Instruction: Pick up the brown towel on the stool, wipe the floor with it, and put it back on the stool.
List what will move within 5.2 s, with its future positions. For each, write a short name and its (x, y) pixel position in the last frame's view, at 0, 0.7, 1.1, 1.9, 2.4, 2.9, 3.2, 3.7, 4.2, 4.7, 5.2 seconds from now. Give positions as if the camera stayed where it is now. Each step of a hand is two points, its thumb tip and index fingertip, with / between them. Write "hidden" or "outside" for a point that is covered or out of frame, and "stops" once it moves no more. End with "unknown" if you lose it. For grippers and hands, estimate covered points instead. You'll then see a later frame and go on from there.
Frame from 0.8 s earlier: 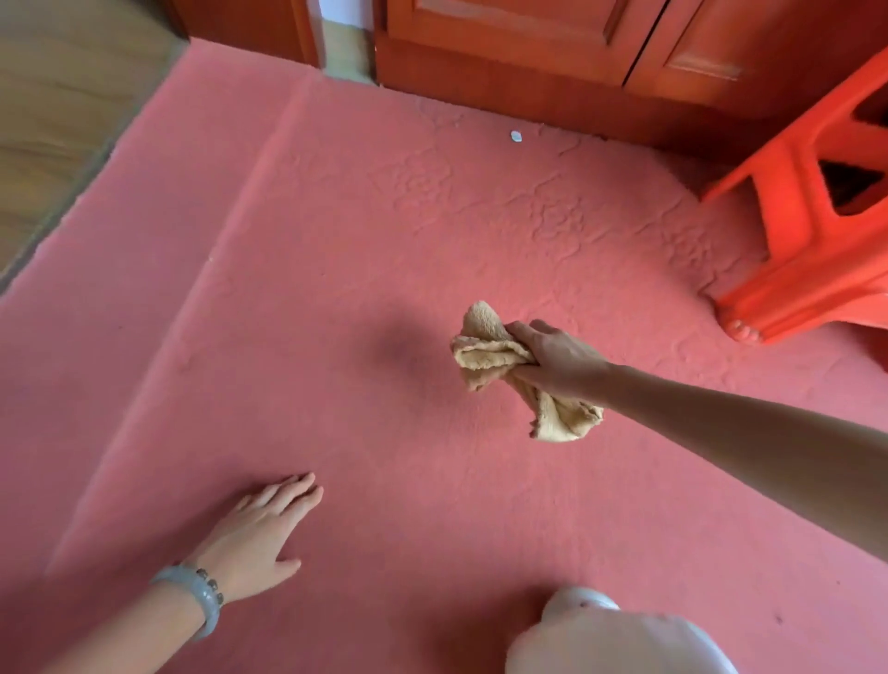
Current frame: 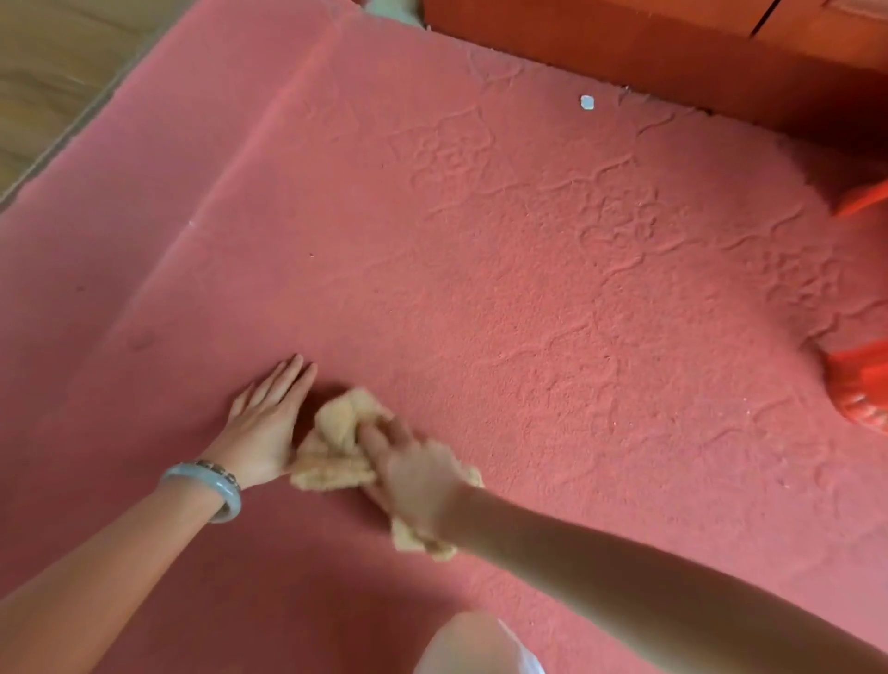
brown towel: (380, 470) (411, 277) (423, 265) (531, 438) (401, 355) (628, 393) (426, 461) (654, 465) (416, 464) (249, 499) hidden
left hand: (326, 441)/(311, 354) (330, 467)/(311, 356) (330, 466)/(309, 355) (331, 465)/(311, 356) (331, 464)/(311, 356) (332, 466)/(311, 356) (332, 465)/(314, 358) (332, 466)/(313, 357) (332, 464)/(312, 356) (78, 433)/(124, 415) unknown
right hand: (364, 474)/(364, 431) (405, 267)/(415, 236) (410, 249)/(429, 217) (517, 421)/(530, 388) (392, 343)/(407, 313) (609, 370)/(645, 367) (418, 451)/(435, 409) (633, 439)/(673, 441) (404, 447)/(422, 415) (211, 498)/(284, 410) unknown

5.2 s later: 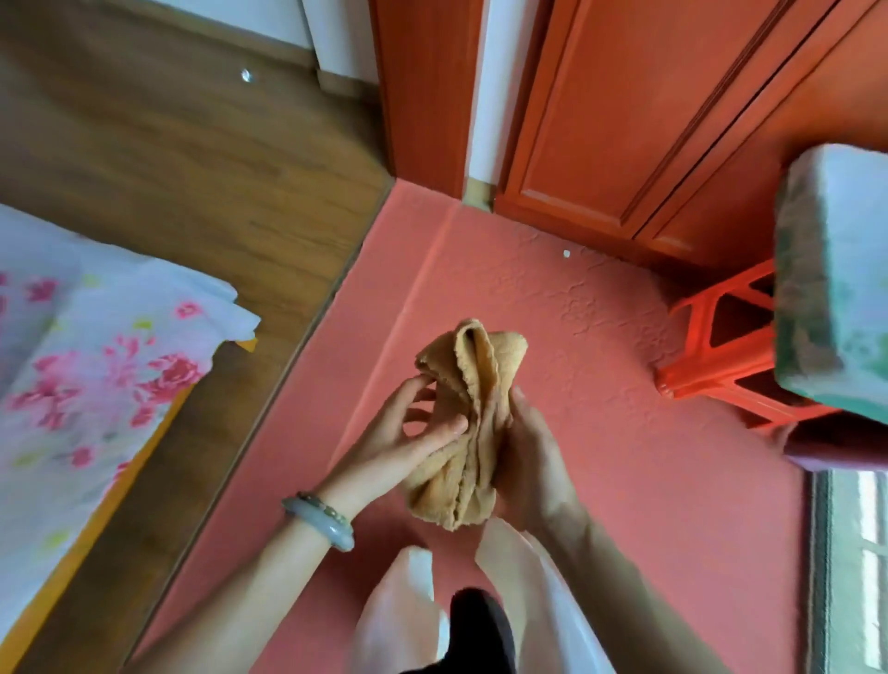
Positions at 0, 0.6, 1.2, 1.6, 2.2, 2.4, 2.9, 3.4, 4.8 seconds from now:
brown towel: (466, 422) (554, 665) outside (845, 375) outside outside outside outside outside
left hand: (469, 427)/(455, 383) outside/(447, 670) outside/(652, 618) (754, 365)/(662, 285) outside outside outside outside outside
right hand: (497, 389)/(456, 393) outside/(629, 561) unknown

